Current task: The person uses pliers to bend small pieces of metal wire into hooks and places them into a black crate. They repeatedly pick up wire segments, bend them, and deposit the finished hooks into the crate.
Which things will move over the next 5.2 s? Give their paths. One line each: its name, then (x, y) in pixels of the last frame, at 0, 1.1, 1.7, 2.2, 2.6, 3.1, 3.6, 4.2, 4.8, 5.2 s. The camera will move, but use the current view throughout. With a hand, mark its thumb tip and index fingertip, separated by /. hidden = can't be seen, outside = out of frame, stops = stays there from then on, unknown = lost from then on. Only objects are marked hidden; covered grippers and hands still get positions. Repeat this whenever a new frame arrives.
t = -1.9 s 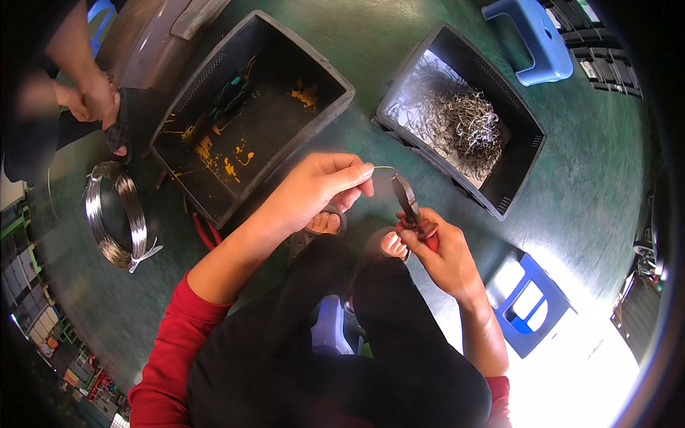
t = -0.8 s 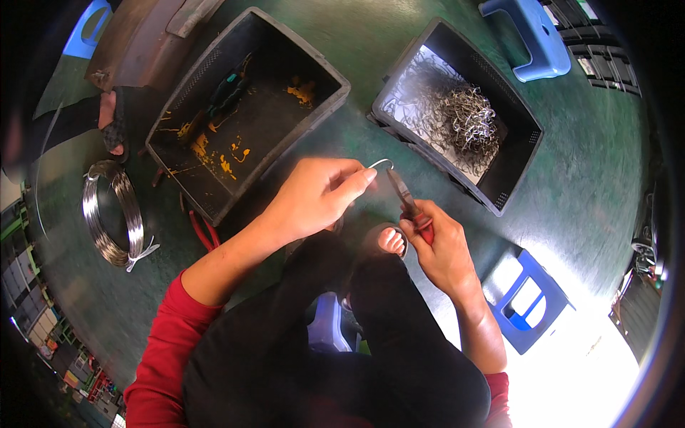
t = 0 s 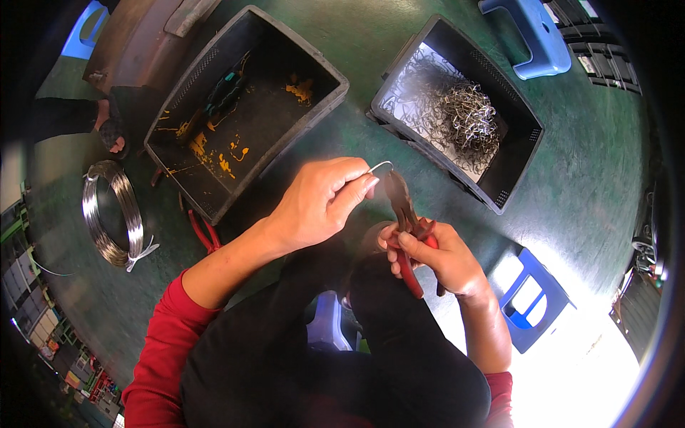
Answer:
red-handled pliers: (408, 225) (407, 216) (410, 213) (408, 211) (407, 214) (412, 202) stops
small bent wire hook: (378, 165) (375, 179) (378, 180) (376, 180) (375, 185) (375, 162) (379, 165) (389, 172) (383, 174) (381, 176)
left hand: (371, 181)/(359, 192) (362, 185)/(372, 182) (365, 188)/(385, 181) (366, 189)/(382, 180) (376, 169)/(389, 163) (357, 146)/(363, 146) (362, 153)/(367, 160) (372, 164)/(371, 197) (369, 169)/(363, 195) (365, 172)/(367, 197)
right hand: (398, 237)/(386, 239) (399, 235)/(399, 226) (396, 226)/(400, 218) (393, 218)/(397, 207) (394, 225)/(385, 223) (406, 218)/(407, 194) (409, 210)/(416, 186) (403, 219)/(408, 203) (408, 210)/(413, 195) (410, 223)/(414, 188)

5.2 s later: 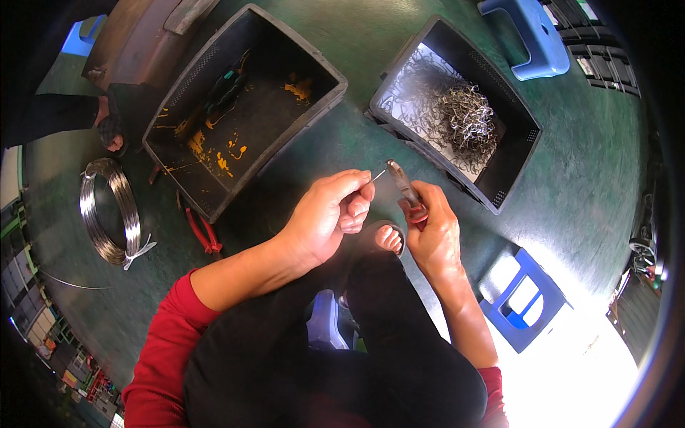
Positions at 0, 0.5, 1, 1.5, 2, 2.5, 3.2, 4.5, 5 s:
red-handled pliers: (411, 198) (418, 192) (419, 191) (419, 195) (412, 208) (368, 242) (417, 238) (385, 234) (383, 235)
small bent wire hook: (379, 175) (383, 164) (367, 149) (356, 157) hidden hidden hidden hidden hidden
left hand: (363, 171)/(365, 196) (369, 157)/(386, 166) (358, 146)/(366, 148) (355, 151)/(365, 149) (404, 80)/(408, 60) (332, 227)/(337, 225) (298, 212)/(309, 209) (256, 89)/(249, 85) (254, 93)/(255, 80)
right hand: (407, 222)/(411, 187) (419, 208)/(426, 172) (407, 211)/(414, 187) (409, 214)/(411, 188) (402, 224)/(407, 203) (359, 256)/(366, 244) (407, 247)/(406, 243) (377, 244)/(378, 237) (375, 244)/(376, 237)

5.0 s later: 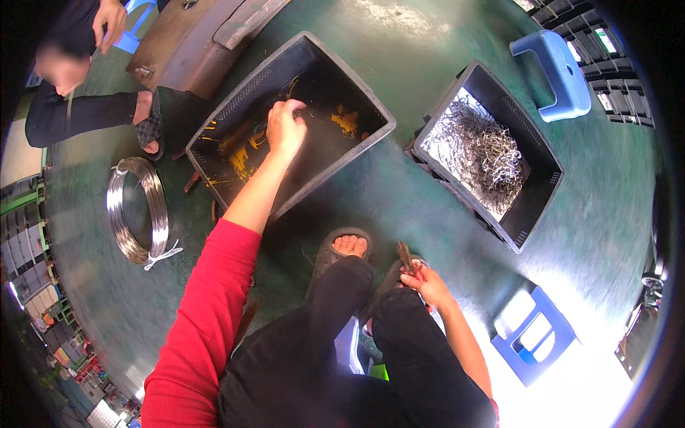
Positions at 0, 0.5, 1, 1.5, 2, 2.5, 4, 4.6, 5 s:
red-handled pliers: (410, 267) (409, 268) (429, 249) (423, 231) (419, 231) (421, 233) (425, 246) stops
small bent wire hook: hidden hidden (301, 114) (358, 137) (389, 193) (395, 199) (399, 206) stops
left hand: (299, 118)/(301, 106) (305, 104)/(308, 94) (305, 119)/(299, 110) (340, 152)/(337, 148) (372, 193)/(373, 187) (379, 196)/(378, 193) (386, 192)/(381, 210) (384, 186)/(372, 218) (383, 185)/(382, 211)
right hand: (402, 276)/(402, 269) (401, 277)/(402, 270) (412, 257)/(416, 234) (416, 250)/(423, 218) (410, 251)/(417, 223) (411, 254)/(417, 231) (413, 263)/(416, 243) (417, 264)/(424, 234) (416, 262)/(423, 234)

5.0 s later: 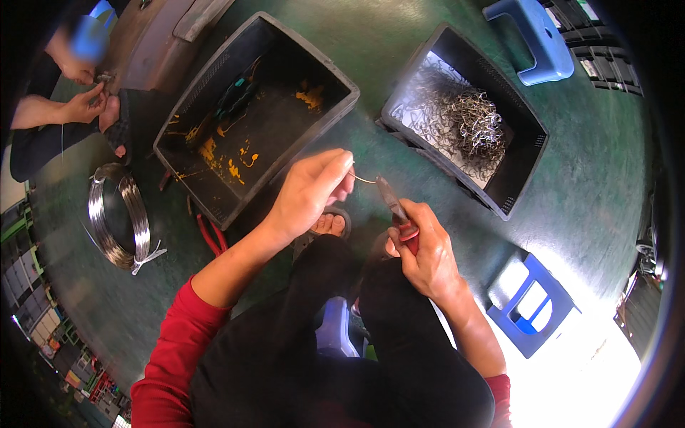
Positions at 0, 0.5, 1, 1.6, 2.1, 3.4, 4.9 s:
red-handled pliers: (401, 217) (398, 220) (398, 216) (404, 220) (408, 212) (401, 240) (417, 242)
small bent wire hook: (362, 180) (355, 153) (370, 164) (369, 168) (368, 170) (364, 159) (381, 202)
left hand: (347, 156)/(350, 184) (350, 158)/(357, 158) (356, 176)/(361, 162) (355, 175)/(337, 203) (356, 173)/(337, 214) (359, 166)/(366, 163) (368, 202)/(377, 202)
right hand: (395, 236)/(399, 206) (390, 241)/(396, 214) (389, 240)/(394, 212) (394, 238)/(399, 215) (414, 236)/(412, 199) (393, 259)/(386, 238) (408, 264)/(395, 249)

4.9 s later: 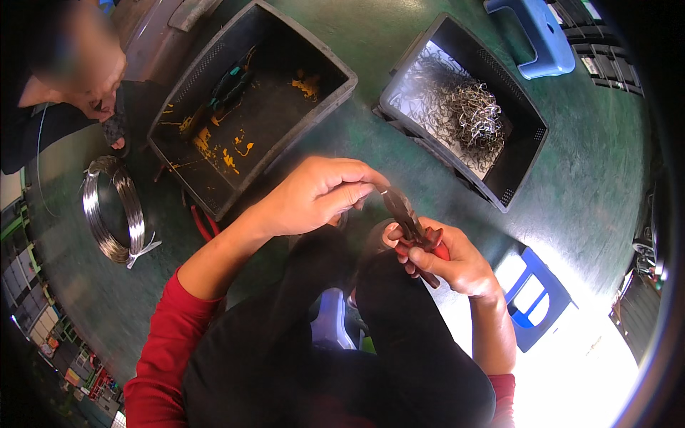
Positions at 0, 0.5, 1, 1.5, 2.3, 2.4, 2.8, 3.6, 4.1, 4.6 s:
red-handled pliers: (415, 232) (412, 228) (413, 217) (413, 213) (404, 228) (404, 229) (407, 229) (420, 235) (417, 228) (415, 209)
small bent wire hook: (379, 190) (378, 191) (378, 181) (378, 179) (379, 166) (380, 167) (381, 171) (388, 176) (384, 178) (382, 169)
left hand: (366, 191)/(375, 191) (366, 189)/(376, 191) (365, 187)/(376, 188) (367, 184)/(375, 187) (370, 165)/(384, 158) (370, 165)/(384, 158) (375, 170)/(388, 157) (373, 171)/(376, 183) (368, 157)/(364, 181) (367, 155)/(372, 179)
right hand: (407, 255)/(393, 239) (402, 249)/(395, 232) (402, 236)/(401, 214) (408, 227)/(404, 206) (412, 237)/(373, 231) (415, 237)/(373, 232) (424, 233)/(379, 237) (440, 245)/(398, 250) (412, 249)/(398, 228) (408, 229)/(414, 197)

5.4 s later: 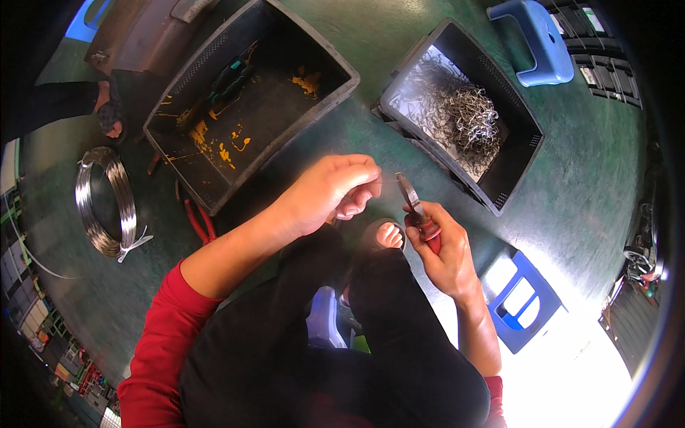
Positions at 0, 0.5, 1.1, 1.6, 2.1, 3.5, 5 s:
red-handled pliers: (417, 213) (424, 205) (419, 197) (444, 199) (448, 187) (411, 219) (409, 229)
small bent wire hook: (389, 178) (398, 175) (395, 174) (401, 182) (406, 177) (381, 168) (376, 183)
left hand: (376, 163)/(371, 193) (386, 166)/(378, 192) (384, 168)/(385, 190) (384, 171)/(373, 184) (403, 187)/(406, 181) (373, 180)/(366, 206) (367, 181)/(343, 204)
right hand: (410, 229)/(410, 209) (413, 219)/(416, 193) (404, 215)/(417, 181) (420, 211)/(425, 189) (422, 191)/(427, 170) (403, 233)/(408, 215) (400, 253)/(398, 228)

